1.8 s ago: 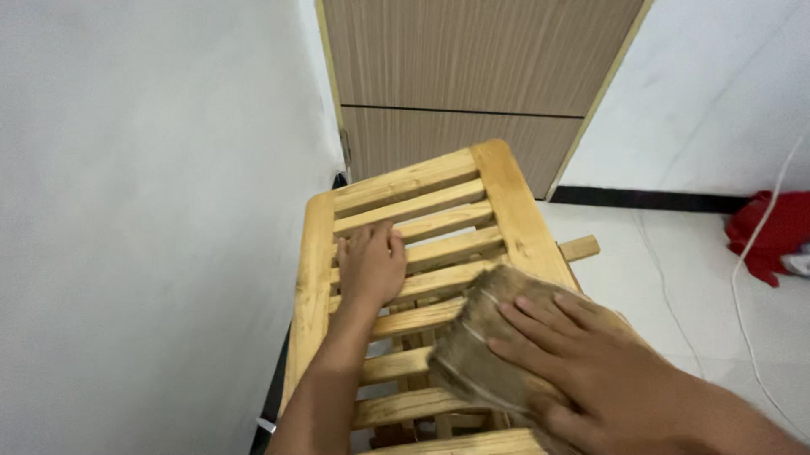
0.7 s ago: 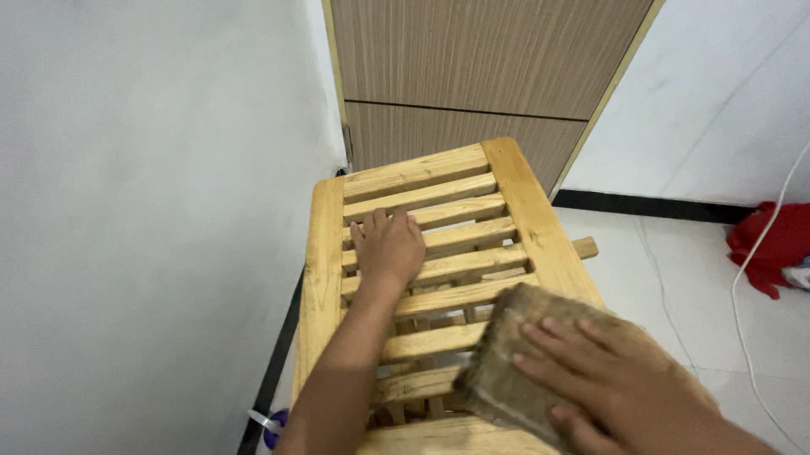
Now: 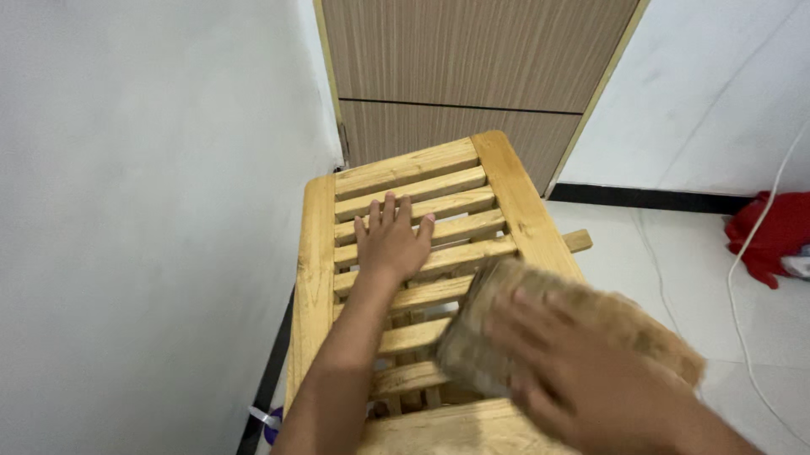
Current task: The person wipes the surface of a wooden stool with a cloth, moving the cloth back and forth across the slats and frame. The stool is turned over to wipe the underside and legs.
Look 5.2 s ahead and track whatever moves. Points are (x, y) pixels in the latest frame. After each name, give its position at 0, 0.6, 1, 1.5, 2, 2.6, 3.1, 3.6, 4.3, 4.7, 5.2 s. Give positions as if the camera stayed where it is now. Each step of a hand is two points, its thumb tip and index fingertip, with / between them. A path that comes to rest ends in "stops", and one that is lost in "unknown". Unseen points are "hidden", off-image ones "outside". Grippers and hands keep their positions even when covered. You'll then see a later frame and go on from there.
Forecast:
brown striped cloth: (551, 341) (559, 352) (562, 364) (552, 340) (553, 316) (533, 271) (530, 242) (510, 206) (496, 171) (504, 178) (574, 310)
right hand: (519, 386)/(493, 321) (549, 370)/(513, 318) (536, 394)/(501, 340) (541, 350)/(508, 291) (524, 315)/(504, 263) (501, 283)/(496, 233) (489, 247)/(491, 202) (479, 209)/(483, 171) (449, 178)/(449, 144) (459, 173)/(450, 147) (543, 312)/(504, 255)

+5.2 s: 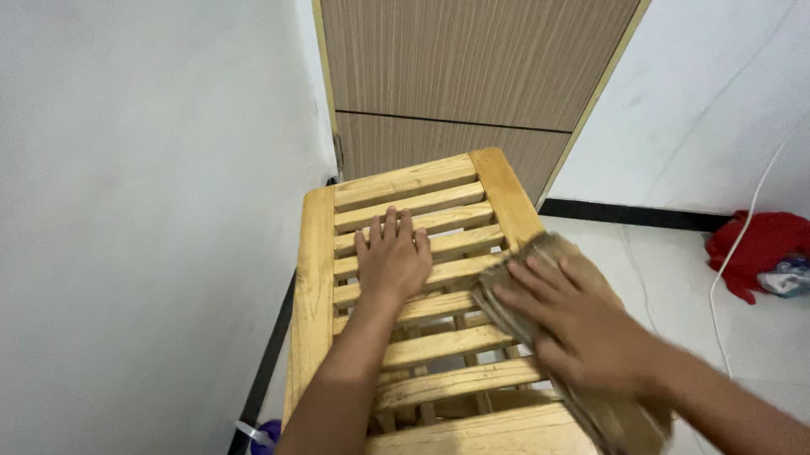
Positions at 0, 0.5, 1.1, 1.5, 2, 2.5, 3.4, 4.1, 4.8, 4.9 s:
brown striped cloth: (570, 335) (563, 336) (557, 355) (554, 355) (548, 368) (541, 391) (556, 361) (530, 376) (552, 329) (535, 351)
right hand: (540, 336)/(501, 278) (517, 324)/(492, 273) (501, 348)/(478, 296) (492, 355)/(463, 302) (508, 397)/(486, 354) (531, 423)/(505, 380) (505, 355)/(470, 309) (476, 398)/(438, 349) (500, 325)/(481, 277) (483, 367)/(452, 306)

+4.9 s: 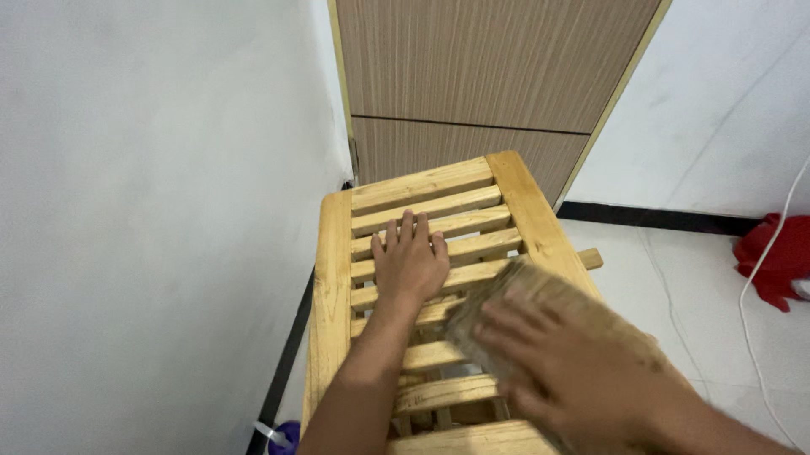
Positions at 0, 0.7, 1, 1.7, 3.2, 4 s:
brown striped cloth: (557, 354) (569, 315) (581, 349) (545, 312) (564, 366) (546, 338)
right hand: (502, 370)/(471, 308) (521, 314)/(496, 264) (537, 350)/(497, 298) (515, 322)/(482, 274) (550, 373)/(498, 323) (514, 331)/(467, 291)

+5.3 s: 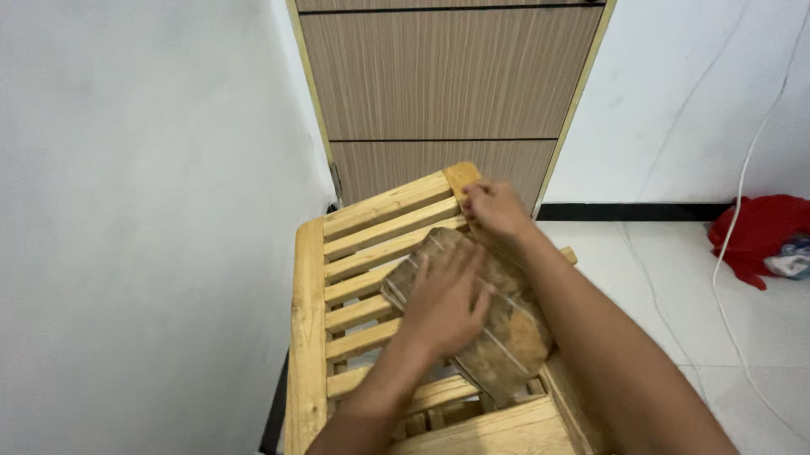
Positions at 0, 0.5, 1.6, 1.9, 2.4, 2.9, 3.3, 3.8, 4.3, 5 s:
brown striped cloth: (468, 310) (414, 311) (351, 273) (363, 320) (346, 303) (333, 355) (325, 345) (314, 406) (344, 374) (342, 371)
left hand: (486, 281)/(475, 244) (465, 288)/(441, 248) (386, 243)/(370, 224) (401, 300)/(391, 268) (399, 269)/(354, 245) (352, 377)/(385, 318) (376, 336)/(356, 292) (365, 410)/(350, 358) (387, 354)/(378, 306) (384, 351)/(374, 301)
right hand: (471, 185)/(464, 190) (447, 215)/(443, 209) (453, 212)/(451, 201) (453, 213)/(450, 205) (452, 218)/(446, 208) stops

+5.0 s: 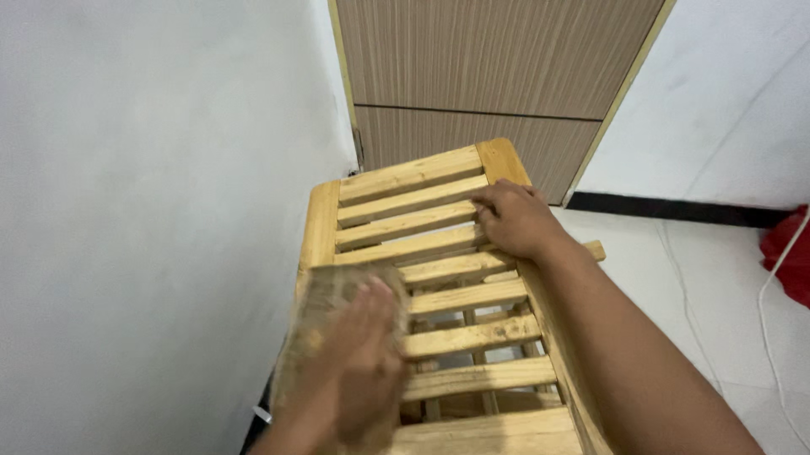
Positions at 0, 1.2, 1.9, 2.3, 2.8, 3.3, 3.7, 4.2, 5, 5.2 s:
brown striped cloth: (342, 354) (358, 311) (331, 286) (335, 282) (355, 308) (363, 296) (371, 307) (400, 302) (372, 303) (363, 295)
left hand: (386, 339)/(381, 285) (383, 288)/(379, 242) (368, 254)/(353, 220) (372, 254)/(373, 226) (395, 298)/(414, 262) (402, 278)/(405, 238) (405, 289)/(419, 257) (443, 303)/(462, 261) (417, 297)/(420, 257) (402, 281)/(420, 260)

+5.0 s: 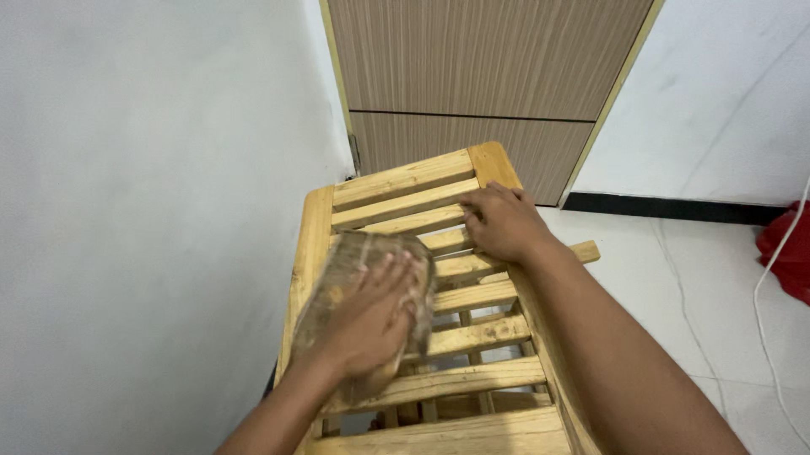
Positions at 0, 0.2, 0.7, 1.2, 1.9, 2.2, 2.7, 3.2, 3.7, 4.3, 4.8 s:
brown striped cloth: (364, 310) (355, 301) (356, 314) (367, 311) (374, 304) (398, 256) (390, 250) (362, 236) (368, 238) (352, 246) (332, 241)
left hand: (409, 302)/(412, 263) (393, 287)/(412, 266) (397, 301)/(398, 256) (392, 305)/(411, 267) (399, 284)/(384, 224) (413, 325)/(399, 251) (374, 300)/(367, 263) (415, 232)/(393, 203) (441, 247)/(415, 204) (382, 271)/(393, 219) (361, 244)/(369, 218)
right hand: (467, 216)/(463, 199) (468, 215)/(463, 200) (465, 216)/(462, 203) (465, 216)/(462, 203) (422, 273)/(398, 231) (437, 228)/(440, 210) (468, 257)/(433, 229) (477, 198)/(477, 191) (475, 202)/(475, 195) (471, 206)/(472, 197) (471, 207)/(472, 198)

